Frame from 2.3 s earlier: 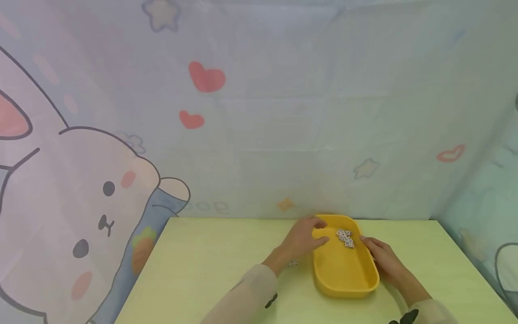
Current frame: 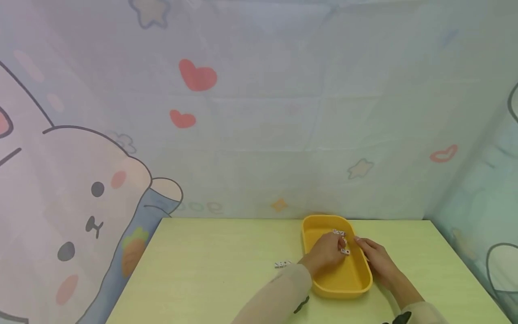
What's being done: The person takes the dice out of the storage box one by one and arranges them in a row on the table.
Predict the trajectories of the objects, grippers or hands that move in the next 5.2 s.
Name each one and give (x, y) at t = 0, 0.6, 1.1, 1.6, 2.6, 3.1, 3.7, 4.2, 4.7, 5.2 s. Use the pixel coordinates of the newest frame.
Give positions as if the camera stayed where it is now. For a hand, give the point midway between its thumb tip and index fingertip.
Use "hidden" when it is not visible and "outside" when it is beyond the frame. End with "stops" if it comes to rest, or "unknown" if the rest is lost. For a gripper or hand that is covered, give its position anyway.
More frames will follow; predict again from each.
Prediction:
small white die: (342, 251) (347, 254) (331, 248) (295, 245) (273, 263) stops
left hand: (338, 245) (338, 248) (324, 244) (291, 241) (270, 259) (271, 258) (274, 257) (275, 255) (292, 235) (319, 231)

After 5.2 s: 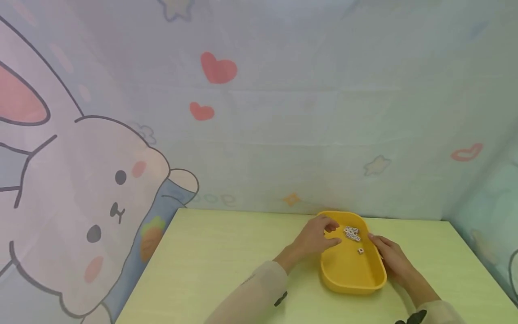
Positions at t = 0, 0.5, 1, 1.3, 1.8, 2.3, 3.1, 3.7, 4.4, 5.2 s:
small white die: (361, 250) (361, 250) (361, 250) (361, 252) (360, 255) (361, 259) (361, 260) (363, 258) (294, 248) (280, 254)
left hand: (332, 229) (351, 236) (356, 247) (357, 248) (355, 249) (356, 254) (357, 255) (356, 250) (292, 242) (277, 248)

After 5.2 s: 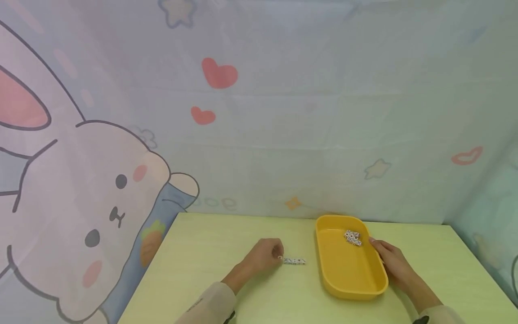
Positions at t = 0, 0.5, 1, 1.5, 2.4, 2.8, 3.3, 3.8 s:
left hand: (278, 252) (281, 254) (282, 255) (284, 255) (334, 228) (349, 229) (344, 239) (345, 243)

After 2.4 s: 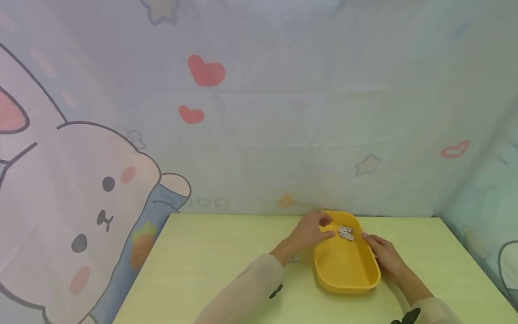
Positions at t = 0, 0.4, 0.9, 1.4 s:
left hand: (327, 224) (342, 224) (337, 235) (337, 239)

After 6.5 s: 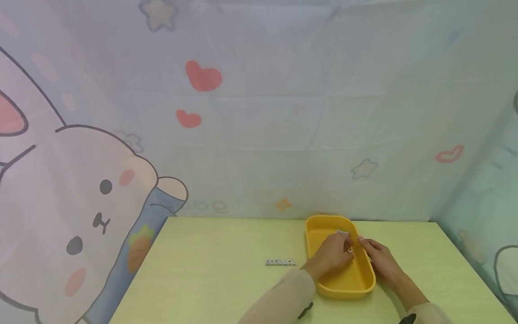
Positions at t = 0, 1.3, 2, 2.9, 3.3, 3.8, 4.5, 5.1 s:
small white die: (350, 250) (352, 254) (309, 236) (263, 259) (263, 263) (262, 266) stops
left hand: (344, 245) (345, 248) (307, 232) (262, 252) (263, 256) (263, 259) (289, 245) (331, 235)

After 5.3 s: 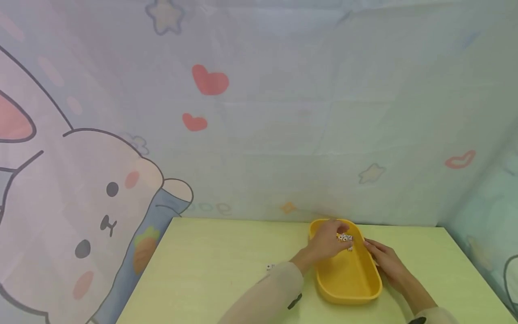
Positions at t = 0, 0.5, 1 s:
left hand: (343, 232) (347, 240) (347, 248)

